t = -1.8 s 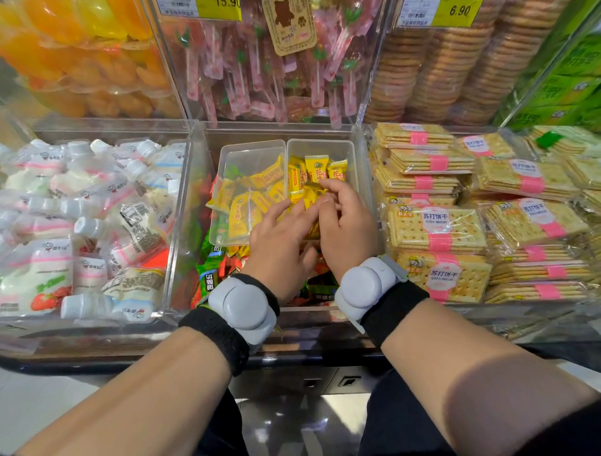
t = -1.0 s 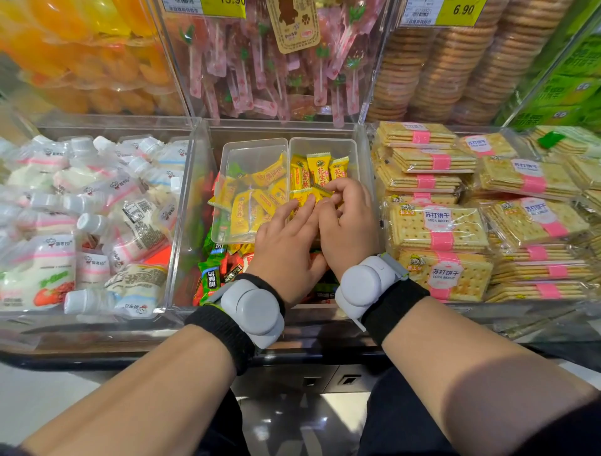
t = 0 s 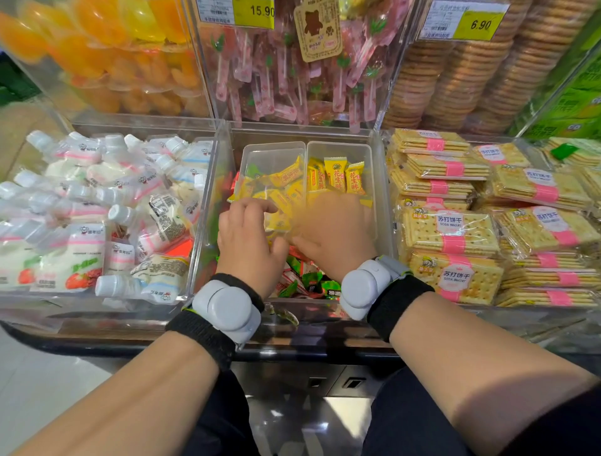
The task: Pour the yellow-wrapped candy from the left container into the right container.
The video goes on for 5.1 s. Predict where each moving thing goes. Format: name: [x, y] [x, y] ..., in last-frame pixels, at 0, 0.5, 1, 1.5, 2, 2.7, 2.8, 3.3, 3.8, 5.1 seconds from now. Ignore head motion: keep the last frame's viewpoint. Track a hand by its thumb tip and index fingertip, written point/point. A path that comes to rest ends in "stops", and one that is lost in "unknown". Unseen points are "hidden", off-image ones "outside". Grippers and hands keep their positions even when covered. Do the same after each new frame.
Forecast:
bunch of yellow-wrapped candies: hidden hidden hidden [280, 224] [280, 232] [281, 242] [281, 246] [289, 243] [304, 194] [334, 164]
left hand: [274, 236]/[271, 211] [253, 224]/[248, 199] [276, 249]/[287, 256] [276, 241]/[264, 213] [293, 229]/[281, 202] [281, 263]/[265, 258] [281, 267]/[266, 261] [293, 252]/[272, 254] [307, 200]/[288, 204] [325, 170]/[319, 168]
right hand: [292, 239]/[298, 227] [297, 229]/[300, 229] [304, 217]/[308, 220] [308, 216]/[309, 218] [307, 215]/[308, 217] [299, 220]/[303, 221] [298, 221]/[302, 222] [303, 219]/[302, 222] [317, 204]/[319, 173] [330, 212]/[335, 185]

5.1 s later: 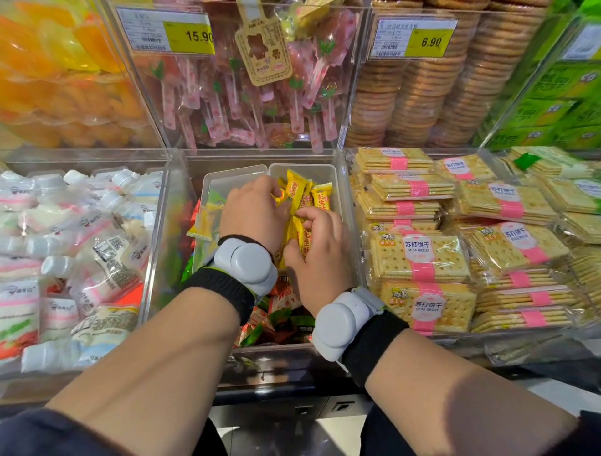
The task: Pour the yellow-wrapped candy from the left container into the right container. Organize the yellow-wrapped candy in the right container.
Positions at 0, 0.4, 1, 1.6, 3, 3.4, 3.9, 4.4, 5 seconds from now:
yellow-wrapped candy: hidden hidden hidden hidden [304, 178] [314, 175] [316, 190] [311, 190] hidden
left hand: [286, 197]/[280, 195] [277, 202]/[276, 206] [237, 250]/[231, 262] [238, 297]/[219, 288] [308, 180]/[290, 176] [319, 172]/[300, 170] [314, 189]/[316, 185] [305, 204]/[316, 186] [301, 203]/[312, 183]
right hand: [292, 244]/[296, 215] [294, 244]/[295, 217] [292, 244]/[293, 219] [293, 246]/[293, 222] [303, 225]/[306, 213] [307, 222]/[311, 212] [308, 227]/[309, 216] [305, 228]/[305, 216] [302, 228]/[304, 215]

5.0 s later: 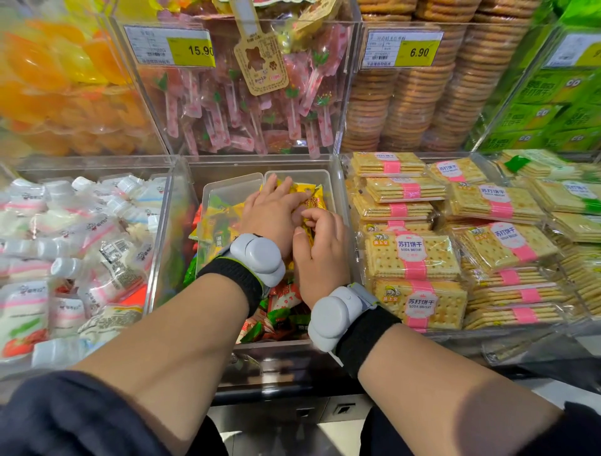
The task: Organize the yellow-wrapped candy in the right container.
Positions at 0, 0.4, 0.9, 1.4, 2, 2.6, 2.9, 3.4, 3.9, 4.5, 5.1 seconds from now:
yellow-wrapped candy: hidden hidden hidden hidden [239, 274] [242, 272] [249, 259] [263, 234] [280, 204] [313, 185] [319, 190]
left hand: [299, 206]/[310, 187] [284, 223]/[278, 190] [227, 267]/[227, 240] [239, 281]/[226, 287] [216, 287]/[217, 301] [233, 273]/[225, 281] [242, 265]/[233, 279] [246, 229]/[241, 249] [265, 187]/[274, 207] [299, 178]/[304, 194] [320, 199]/[309, 194]
right hand: [299, 230]/[301, 217] [298, 230]/[300, 215] [295, 232]/[294, 222] [260, 270]/[266, 257] [259, 266]/[267, 250] [257, 266]/[265, 251] [264, 256]/[265, 249] [289, 234]/[284, 230] [301, 234]/[300, 229] [306, 239]/[307, 228] [305, 246]/[308, 229]

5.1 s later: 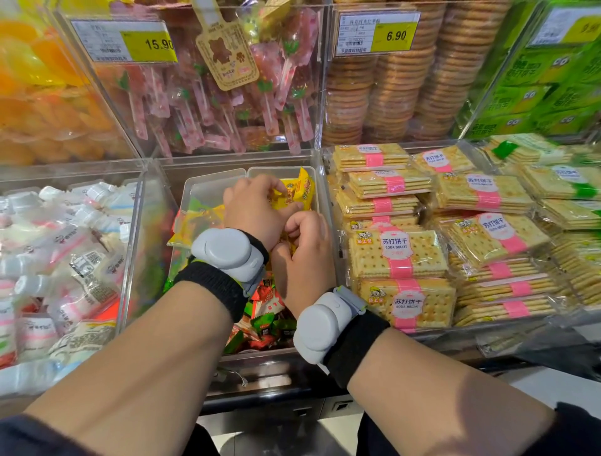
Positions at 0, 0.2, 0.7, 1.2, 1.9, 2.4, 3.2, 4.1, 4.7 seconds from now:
clear plastic box with hinged lid: [285, 213] [285, 213] [285, 213] [285, 213] [285, 213] [281, 219] [280, 220] [254, 256] [243, 257]
left hand: [300, 198]/[289, 193] [300, 192]/[304, 187] [295, 195]/[303, 190] [230, 230]/[226, 204] [207, 256]/[180, 230] [177, 246]/[150, 208] [231, 266]/[220, 233] [160, 259]/[145, 242] [175, 228]/[155, 224]
right hand: [286, 249]/[288, 231] [286, 251]/[288, 233] [285, 250]/[287, 232] [287, 248]/[284, 232] [283, 249]/[279, 219] [283, 249]/[280, 219] [279, 248]/[272, 218] [288, 227]/[296, 193] [280, 248]/[276, 196]

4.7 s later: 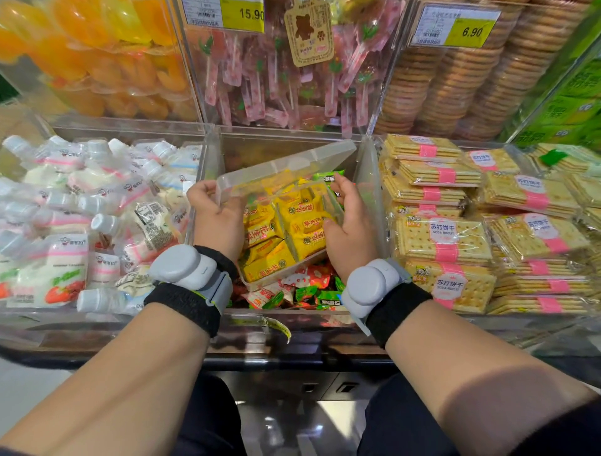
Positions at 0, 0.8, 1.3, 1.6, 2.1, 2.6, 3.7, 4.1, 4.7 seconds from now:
clear plastic box with hinged lid: [286, 228] [288, 229] [292, 225] [293, 220] [290, 214] stops
left hand: [237, 189]/[219, 184] [264, 224]/[220, 186] [273, 217]/[222, 175] [278, 226]/[225, 173] [244, 213]/[227, 181] [275, 218]/[232, 178] [281, 232]/[227, 173] [284, 229]/[229, 172] [279, 230]/[224, 176]
right hand: [330, 221]/[334, 172] [332, 210]/[350, 192] [330, 206]/[351, 174] [349, 197]/[357, 179] [350, 208]/[359, 186] [343, 213]/[350, 187] [332, 213]/[342, 194] [334, 211]/[342, 197] [334, 213]/[336, 190]

